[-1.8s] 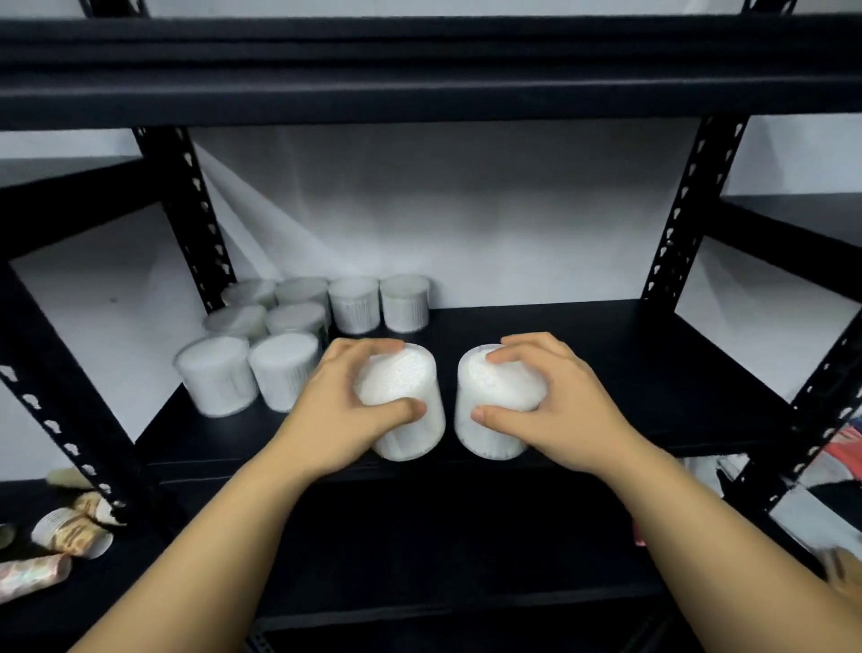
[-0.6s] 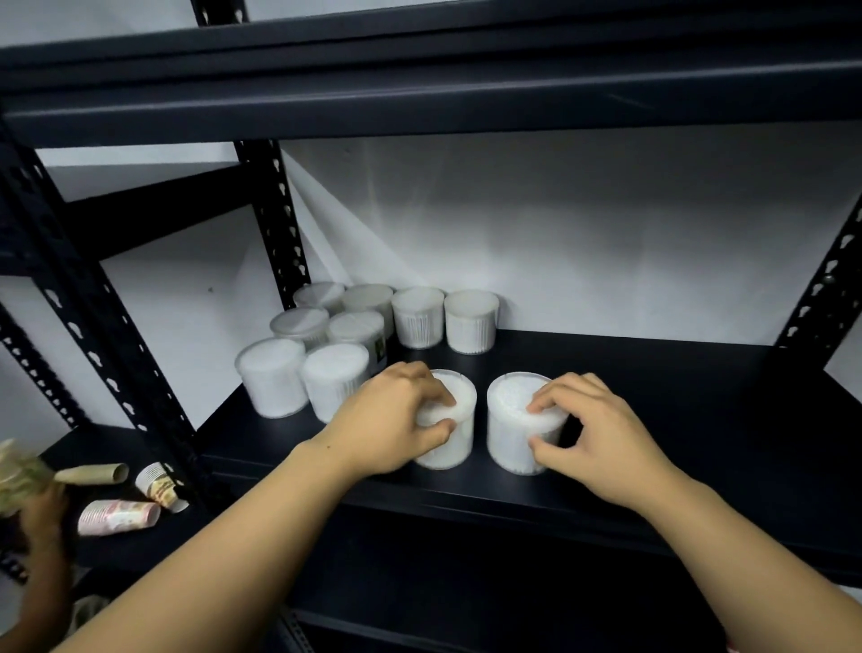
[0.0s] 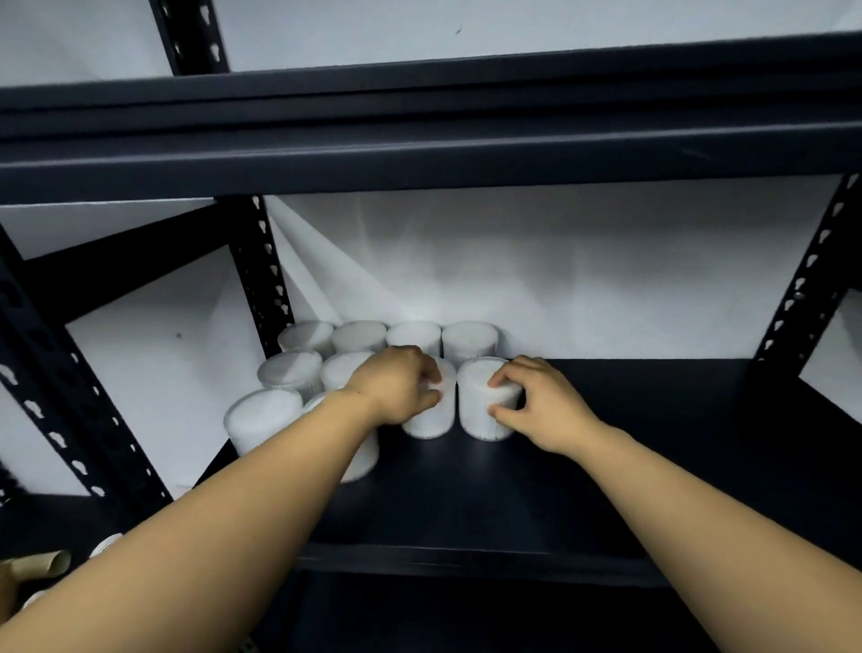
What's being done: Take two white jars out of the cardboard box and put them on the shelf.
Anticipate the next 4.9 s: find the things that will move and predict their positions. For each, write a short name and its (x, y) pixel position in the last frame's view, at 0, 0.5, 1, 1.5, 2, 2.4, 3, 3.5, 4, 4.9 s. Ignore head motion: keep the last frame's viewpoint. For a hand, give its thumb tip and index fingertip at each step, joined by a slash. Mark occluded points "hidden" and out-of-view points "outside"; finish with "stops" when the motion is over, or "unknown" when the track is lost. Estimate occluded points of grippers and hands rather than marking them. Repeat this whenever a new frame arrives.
white cotton bud jar: (431, 400) (424, 391) (414, 382) stops
white cotton bud jar: (488, 399) (479, 391) (478, 382) stops
left hand: (439, 393)/(438, 377) (429, 385)/(430, 371) (458, 435)/(459, 407) outside outside outside outside outside outside outside
right hand: (491, 409)/(492, 388) (475, 397)/(479, 376) (492, 446)/(493, 417) outside outside outside outside outside outside outside

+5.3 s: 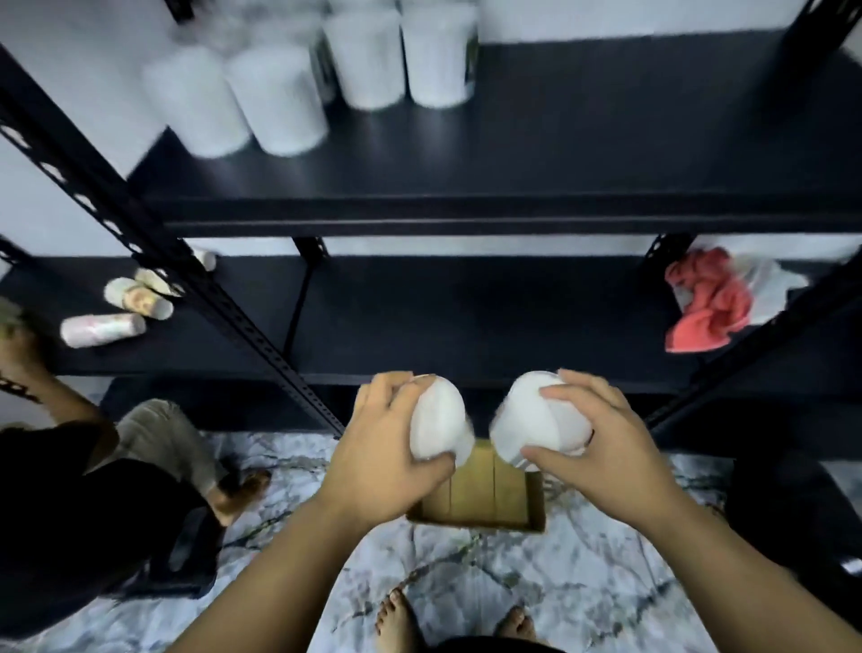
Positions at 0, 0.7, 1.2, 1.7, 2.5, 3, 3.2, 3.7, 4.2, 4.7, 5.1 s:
white cotton bud jar: (439, 423) (446, 133) (435, 82) (440, 94) (454, 93) (460, 84) (462, 87) (465, 83) (469, 89) stops
white cotton bud jar: (537, 420) (573, 129) (531, 67) (544, 89) (550, 88) (549, 78) (547, 80) (557, 76) (561, 82) (562, 91) (561, 91)
left hand: (450, 461)/(438, 377) (468, 184)/(458, 72) (451, 103)/(453, 19) (461, 39)/outside (484, 48)/(444, 21) (479, 74)/(477, 5) (487, 89)/(478, 54) (496, 79)/(489, 59) (469, 104)/(486, 70) (474, 111)/(493, 78) (476, 111)/(492, 77)
right hand: (526, 456)/(538, 398) (547, 190)/(580, 103) (507, 86)/(549, 21) (547, 42)/(586, 9) (538, 33)/(574, 24) (537, 81)/(539, 22) (521, 94)/(543, 57) (537, 92)/(547, 60) (555, 108)/(551, 69) (568, 127)/(558, 86) (563, 126)/(563, 87)

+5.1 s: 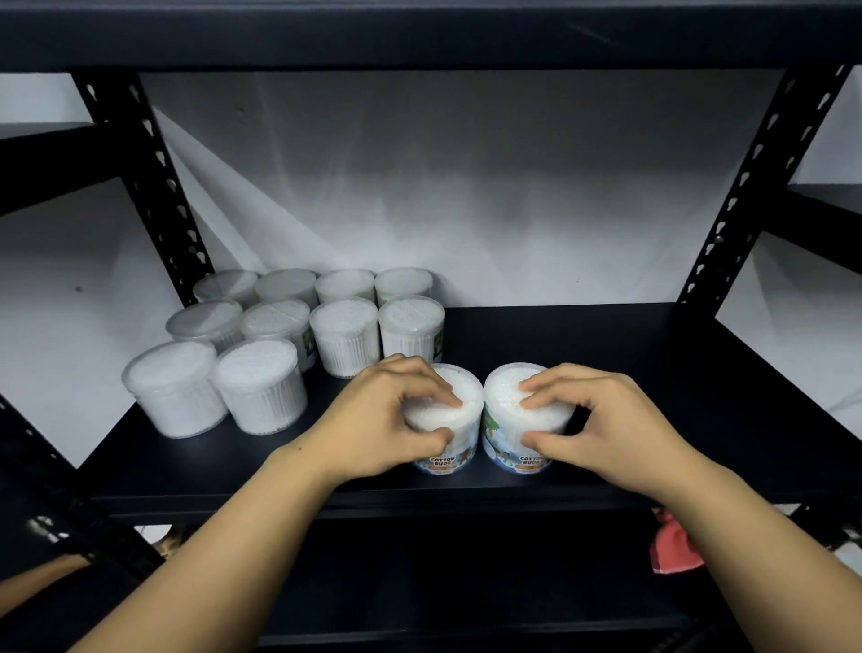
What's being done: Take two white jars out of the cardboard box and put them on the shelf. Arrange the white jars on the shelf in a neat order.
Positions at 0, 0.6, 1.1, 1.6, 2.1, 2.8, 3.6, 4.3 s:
white cotton bud jar: (346, 335) (346, 335) (346, 335) (346, 335) (346, 335) (346, 335) (364, 340) (439, 397)
white cotton bud jar: (412, 330) (412, 330) (412, 330) (412, 330) (412, 330) (412, 330) (423, 340) (513, 401)
white cotton bud jar: (444, 419) (482, 408) (591, 354) (639, 307) (642, 298) stops
white cotton bud jar: (523, 417) (560, 406) (662, 354) (693, 306) (691, 296) stops
left hand: (449, 434)/(462, 404) (492, 421)/(500, 393) (604, 362)/(609, 339) (655, 307)/(653, 291) (657, 299)/(657, 283) (492, 316)/(483, 300) (384, 372)/(372, 317) (457, 439)/(452, 389)
right hand: (528, 443)/(523, 412) (565, 428)/(563, 401) (674, 367)/(672, 345) (712, 307)/(705, 291) (711, 298)/(702, 283) (534, 317)/(528, 304) (425, 349)/(417, 317) (508, 437)/(509, 392)

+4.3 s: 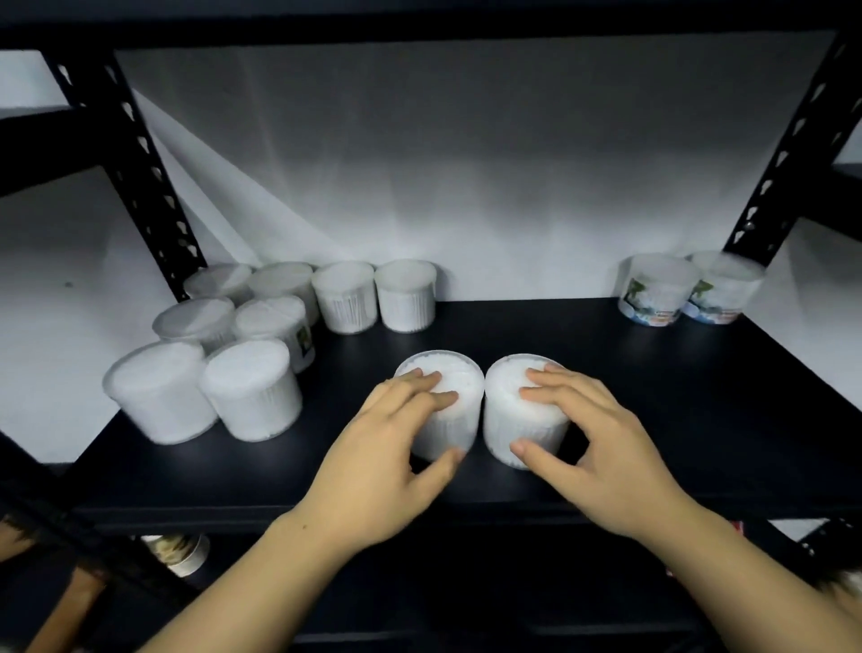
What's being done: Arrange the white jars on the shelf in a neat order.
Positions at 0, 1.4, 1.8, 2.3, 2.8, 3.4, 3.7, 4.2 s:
white cotton bud jar: (442, 403) (454, 421) (458, 422) (470, 430) (556, 403) (672, 352) (688, 339) (683, 331)
white cotton bud jar: (523, 409) (551, 431) (550, 433) (558, 436) (653, 403) (771, 351) (782, 339) (775, 324)
left hand: (461, 452)/(456, 397) (449, 445)/(472, 411) (493, 446)/(477, 400) (484, 460)/(489, 420) (583, 426)/(586, 391) (715, 359)/(709, 330) (730, 343)/(725, 319) (727, 334)/(723, 310)
right hand: (516, 450)/(518, 400) (583, 461)/(559, 434) (516, 447)/(525, 407) (567, 459)/(555, 432) (676, 425)/(658, 400) (773, 353)/(763, 332) (792, 341)/(781, 324) (787, 327)/(774, 312)

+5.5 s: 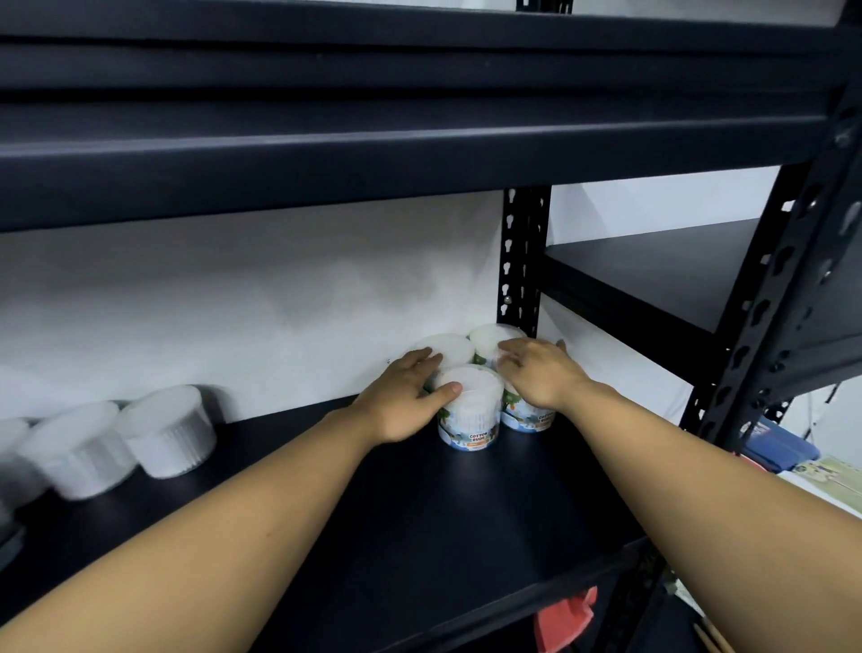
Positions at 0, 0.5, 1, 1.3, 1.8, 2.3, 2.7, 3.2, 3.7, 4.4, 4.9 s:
white cotton bud jar: outside outside outside outside outside (68, 638) (90, 636) (103, 613) (113, 619) (142, 623) (313, 561)
white cotton bud jar: outside outside outside outside (68, 525) (216, 537) (245, 545) (256, 564) (263, 582) (288, 566) (420, 520)
left hand: (453, 382)/(438, 352) (300, 440)/(286, 394) outside outside outside outside/(86, 590) (122, 642)/(137, 562) (71, 652)/(122, 578) outside/(117, 606) outside/(155, 603) (307, 590)/(332, 540)
right hand: (506, 358)/(504, 346) (348, 403)/(350, 382) outside/(17, 502) outside (54, 544)/(29, 515) (212, 572)/(180, 537) (251, 564)/(219, 541) (233, 611)/(205, 575) (165, 636)/(226, 579) (219, 640)/(244, 561) (395, 571)/(401, 509)

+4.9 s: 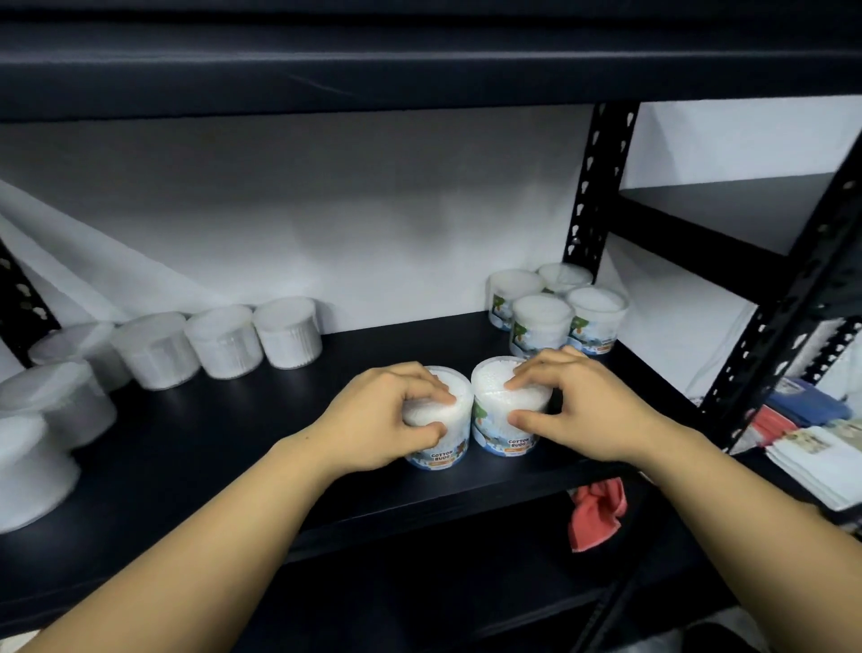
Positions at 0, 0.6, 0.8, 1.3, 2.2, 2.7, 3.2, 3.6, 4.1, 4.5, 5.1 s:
white cotton bud jar: (436, 417) (568, 379) (577, 375) (582, 367) (575, 364) stops
white cotton bud jar: (508, 405) (627, 370) (633, 364) (636, 356) (642, 350) stops
white cotton bud jar: (225, 341) (225, 341) (225, 341) (225, 341) (225, 341) (225, 341) (237, 347) (281, 393) (313, 430) stops
white cotton bud jar: (288, 333) (288, 333) (288, 333) (288, 333) (288, 333) (288, 333) (296, 336) (349, 383) (388, 416) (395, 420) (391, 424)
left hand: (440, 431)/(455, 401) (585, 384)/(588, 362) (595, 377)/(597, 356) (603, 368)/(601, 348) (493, 348)/(494, 325) (264, 349)/(249, 309) (244, 371)/(226, 326) (275, 425)/(270, 379) (310, 474)/(301, 425) (322, 463)/(293, 440) (315, 436)/(311, 399)
right hand: (511, 419)/(504, 386) (614, 359)/(634, 357) (625, 351)/(641, 345) (632, 343)/(641, 335) (532, 332)/(536, 319) (320, 347)/(314, 313) (286, 362)/(279, 321) (351, 403)/(341, 377) (372, 444)/(375, 404) (356, 445)/(393, 423) (359, 432)/(374, 394)

